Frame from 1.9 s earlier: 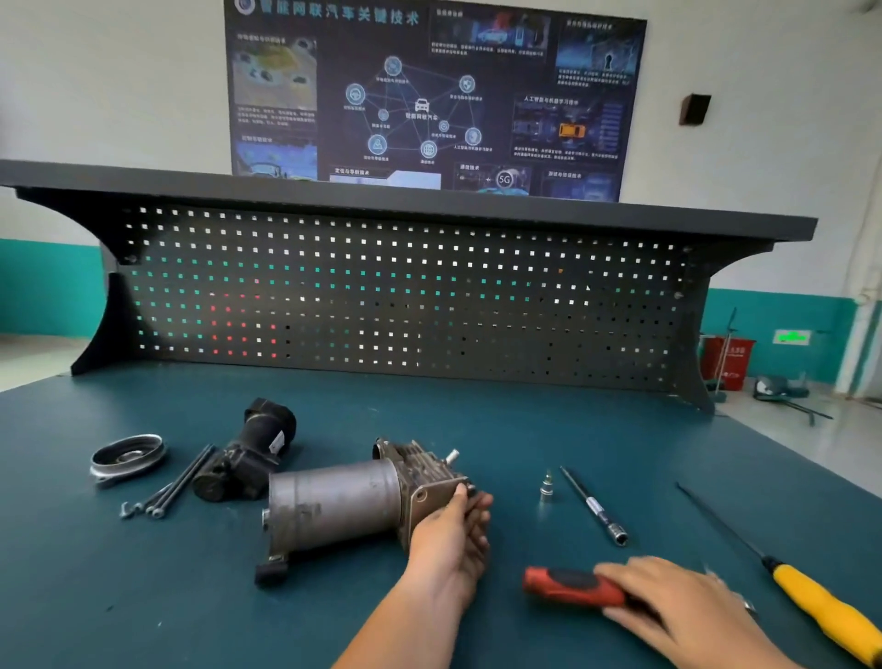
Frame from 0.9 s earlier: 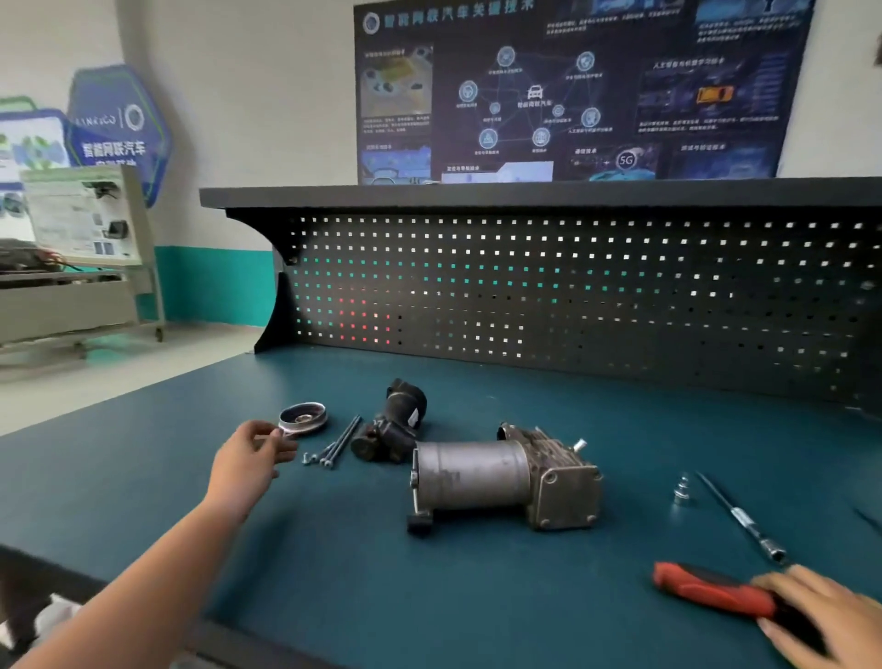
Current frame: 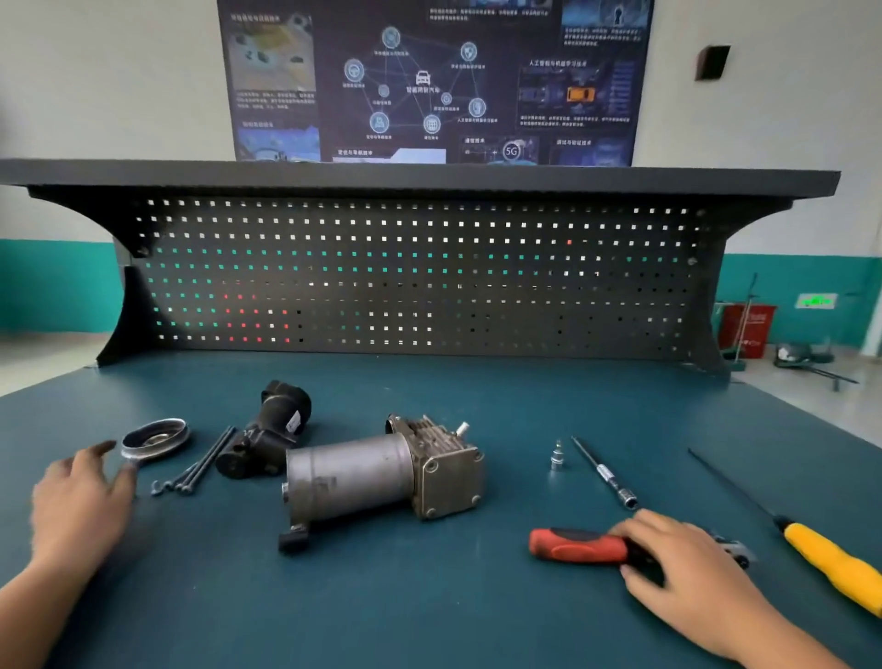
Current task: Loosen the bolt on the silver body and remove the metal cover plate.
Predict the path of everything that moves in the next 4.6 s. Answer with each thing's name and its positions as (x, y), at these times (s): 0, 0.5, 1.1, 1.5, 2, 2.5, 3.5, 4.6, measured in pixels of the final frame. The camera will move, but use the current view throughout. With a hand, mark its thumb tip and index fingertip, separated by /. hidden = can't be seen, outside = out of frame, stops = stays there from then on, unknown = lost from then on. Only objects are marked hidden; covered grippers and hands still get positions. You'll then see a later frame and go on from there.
silver compressor body with cover plate: (383, 476) (381, 473) (314, 486) (359, 479) (369, 478) (371, 464) (472, 487) (465, 493)
red-handled ratchet wrench: (628, 552) (628, 548) (628, 549) (628, 549) (630, 549) (630, 550) (667, 554) (544, 467)
left hand: (126, 465)/(106, 450) (329, 528)/(307, 447) (257, 450)/(260, 391) (347, 410)/(356, 360) (333, 381)/(307, 305) (403, 412)/(361, 358) (564, 483)/(561, 438) (456, 509)/(443, 448)
right hand: (609, 558)/(592, 531) (604, 557)/(594, 523) (603, 562)/(596, 524) (607, 571)/(603, 540) (600, 560)/(600, 535) (601, 556)/(595, 532) (616, 569)/(664, 571) (597, 423)/(538, 442)

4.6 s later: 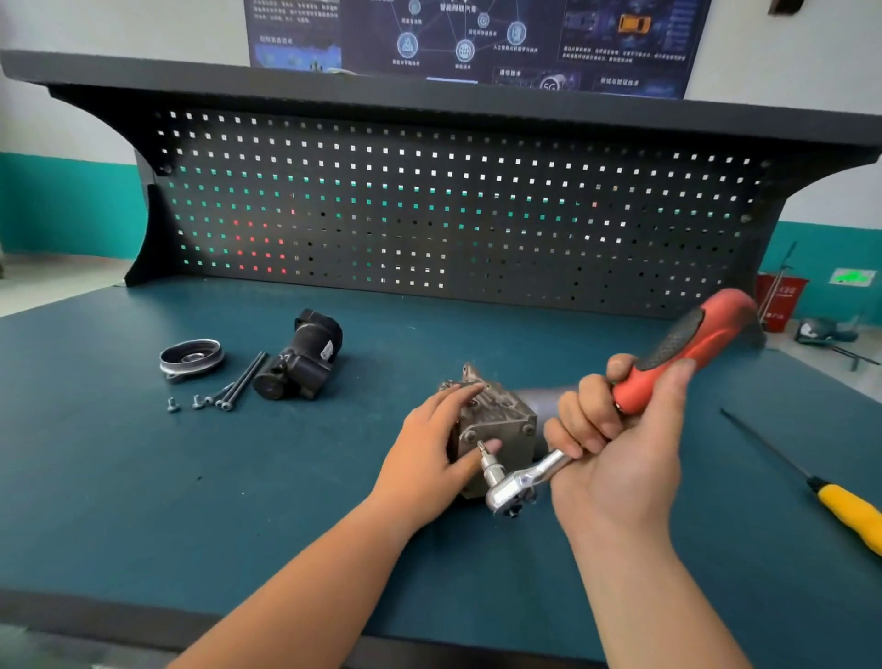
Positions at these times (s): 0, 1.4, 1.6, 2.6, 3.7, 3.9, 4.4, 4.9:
silver compressor body with cover plate: (513, 428) (513, 424) (516, 419) (550, 419) (550, 420) (515, 422) (550, 420) (556, 420)
red-handled ratchet wrench: (620, 403) (593, 381) (591, 381) (520, 358) (400, 422) (563, 371) (469, 344) (482, 365)
left hand: (497, 443)/(487, 385) (480, 449)/(492, 394) (486, 461)/(494, 397) (496, 441)/(469, 485) (469, 474)/(482, 476) (497, 455)/(473, 494) (490, 444)/(476, 481) (486, 469)/(472, 488)
right hand: (685, 361)/(617, 377) (639, 328)/(591, 362) (636, 326)/(590, 366) (523, 300)/(500, 346) (329, 422)/(358, 452) (576, 304)/(542, 355) (428, 296)/(439, 346) (438, 332)/(455, 370)

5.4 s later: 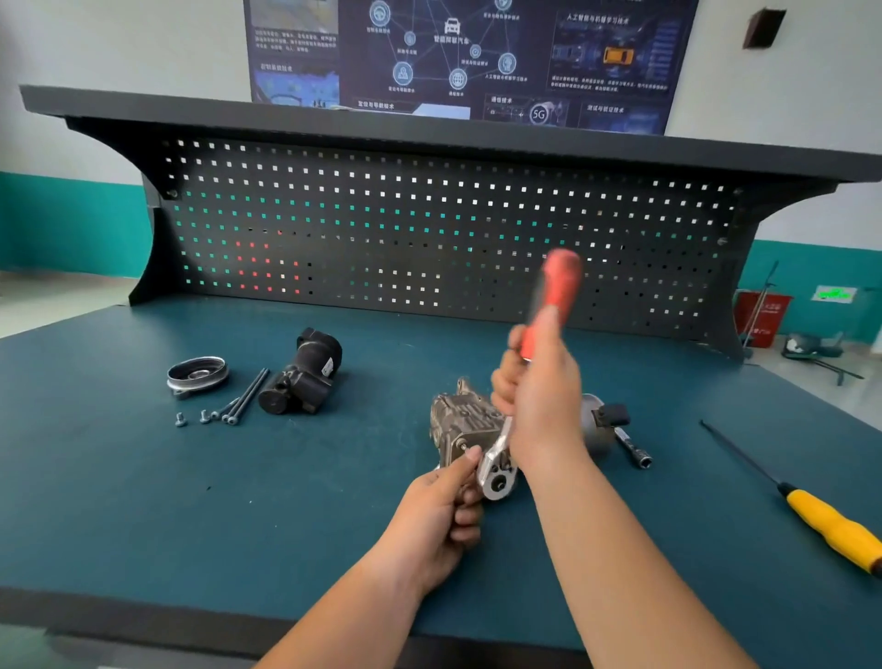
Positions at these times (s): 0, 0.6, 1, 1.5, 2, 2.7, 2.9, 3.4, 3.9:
silver compressor body with cover plate: (502, 428) (538, 421) (520, 397) (524, 395) (521, 398) (524, 396) (522, 396) (525, 395) (543, 401)
red-handled ratchet wrench: (529, 364) (425, 393) (537, 342) (560, 347) (541, 336) (578, 372) (562, 349) (576, 364) (460, 375)
left hand: (485, 452)/(465, 481) (482, 469)/(484, 480) (523, 413)/(502, 440) (515, 407)/(510, 443) (515, 409)/(515, 439) (512, 406)/(504, 433) (513, 407)/(505, 440) (514, 406)/(505, 434) (504, 436)/(506, 436)
right hand: (543, 308)/(520, 347) (384, 371)/(406, 399) (541, 290)/(519, 327) (551, 322)/(538, 312) (534, 327)/(520, 313) (576, 354)/(567, 343) (560, 336)/(549, 321) (571, 351)/(562, 337) (453, 379)/(440, 343)

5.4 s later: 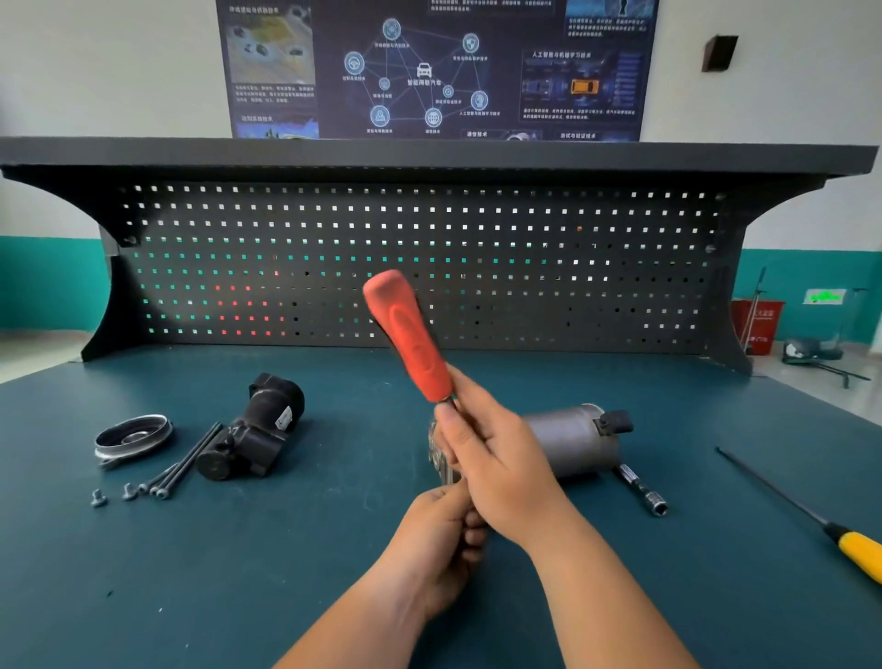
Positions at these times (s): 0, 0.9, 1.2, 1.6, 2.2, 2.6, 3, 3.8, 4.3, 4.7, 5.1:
silver compressor body with cover plate: (535, 441) (535, 445) (505, 443) (528, 447) (501, 446) (519, 445) (499, 446) (518, 453) (509, 454) (507, 451) (529, 453)
red-handled ratchet wrench: (446, 400) (457, 396) (566, 416) (425, 419) (532, 378) (494, 383) (557, 398) (470, 399) (524, 376) (580, 421) (474, 404)
left hand: (478, 488)/(470, 507) (479, 485)/(465, 508) (490, 455)/(474, 502) (478, 496)/(479, 504) (495, 456)/(473, 503) (483, 476)/(461, 507) (422, 467)/(437, 451) (461, 464)/(466, 453) (435, 453)/(435, 448) (443, 466)/(445, 454) (474, 476)/(479, 535)
right hand: (438, 406)/(418, 365) (446, 397)/(432, 355) (563, 396)/(554, 378) (416, 424)/(400, 378) (509, 368)/(509, 341) (475, 378)/(474, 349) (543, 381)/(539, 366) (451, 409)/(438, 354) (499, 369)/(493, 352) (566, 394)/(559, 406) (452, 396)/(443, 360)

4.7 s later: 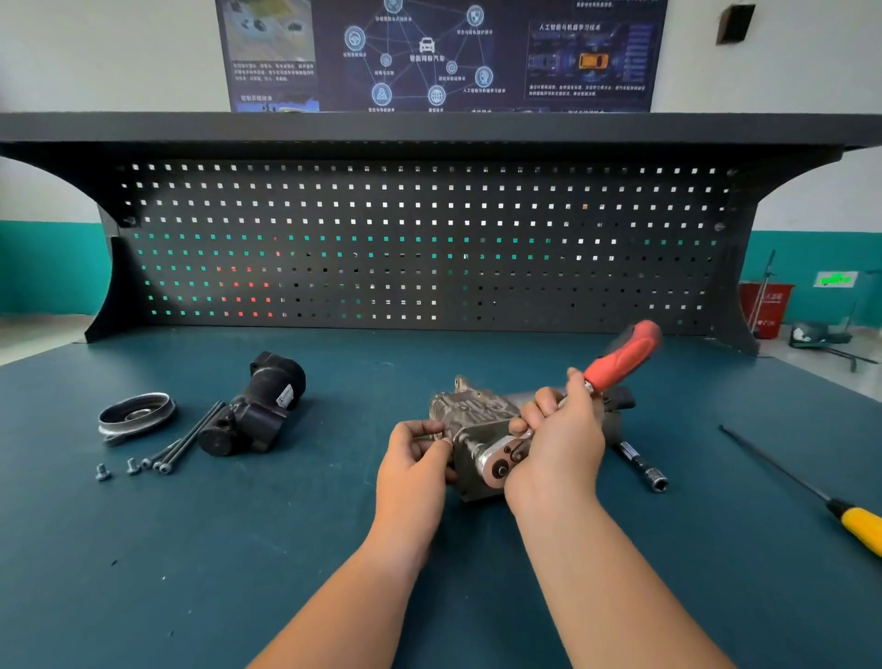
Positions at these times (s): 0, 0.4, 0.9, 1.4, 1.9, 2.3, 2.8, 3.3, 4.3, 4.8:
silver compressor body with cover plate: (507, 425) (529, 425) (506, 421) (533, 425) (500, 423) (503, 428) (524, 424) (508, 424) (528, 421) (513, 416)
red-handled ratchet wrench: (582, 395) (473, 374) (579, 392) (466, 371) (562, 379) (564, 372) (508, 368) (543, 363) (433, 398) (564, 418)
left hand: (443, 441)/(445, 429) (474, 450)/(477, 506) (488, 439)/(466, 472) (421, 432)/(440, 426) (460, 436)/(465, 418) (425, 421)/(421, 426) (477, 446)/(454, 489) (471, 434)/(451, 486) (458, 461)/(448, 474) (485, 436)/(465, 469)
right hand: (568, 368)/(560, 380) (450, 367)/(441, 330) (562, 374)/(550, 376) (443, 366)/(431, 347) (545, 359)/(539, 381) (544, 353)/(538, 376) (486, 351)/(486, 374) (523, 343)/(516, 355) (411, 400)/(400, 363) (555, 391)/(548, 386)

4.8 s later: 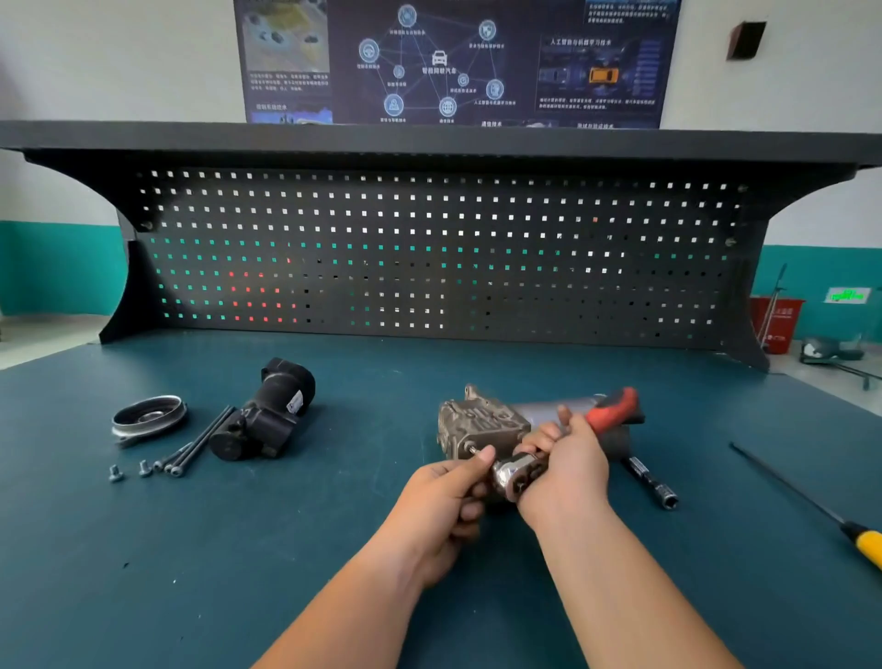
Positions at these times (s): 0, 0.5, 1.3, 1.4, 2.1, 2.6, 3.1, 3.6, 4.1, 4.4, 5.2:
red-handled ratchet wrench: (575, 432) (449, 414) (465, 406) (466, 409) (496, 389) (576, 429) (507, 374) (589, 411) (455, 423) (530, 377) (561, 381)
left hand: (496, 448)/(475, 481) (481, 479)/(483, 491) (477, 477)/(472, 489) (474, 485)/(470, 490) (483, 461)/(465, 490) (495, 442)/(477, 493) (463, 470)/(470, 421) (479, 458)/(479, 427) (462, 456)/(467, 437) (470, 461)/(475, 496) (496, 450)/(481, 499)
right hand: (566, 405)/(559, 399) (426, 409)/(410, 387) (436, 397)/(422, 403) (436, 401)/(422, 410) (472, 379)/(460, 397) (572, 400)/(549, 404) (478, 367)/(467, 386) (580, 386)/(558, 381) (426, 421)/(422, 437) (498, 367)/(486, 388) (538, 365)/(522, 382)

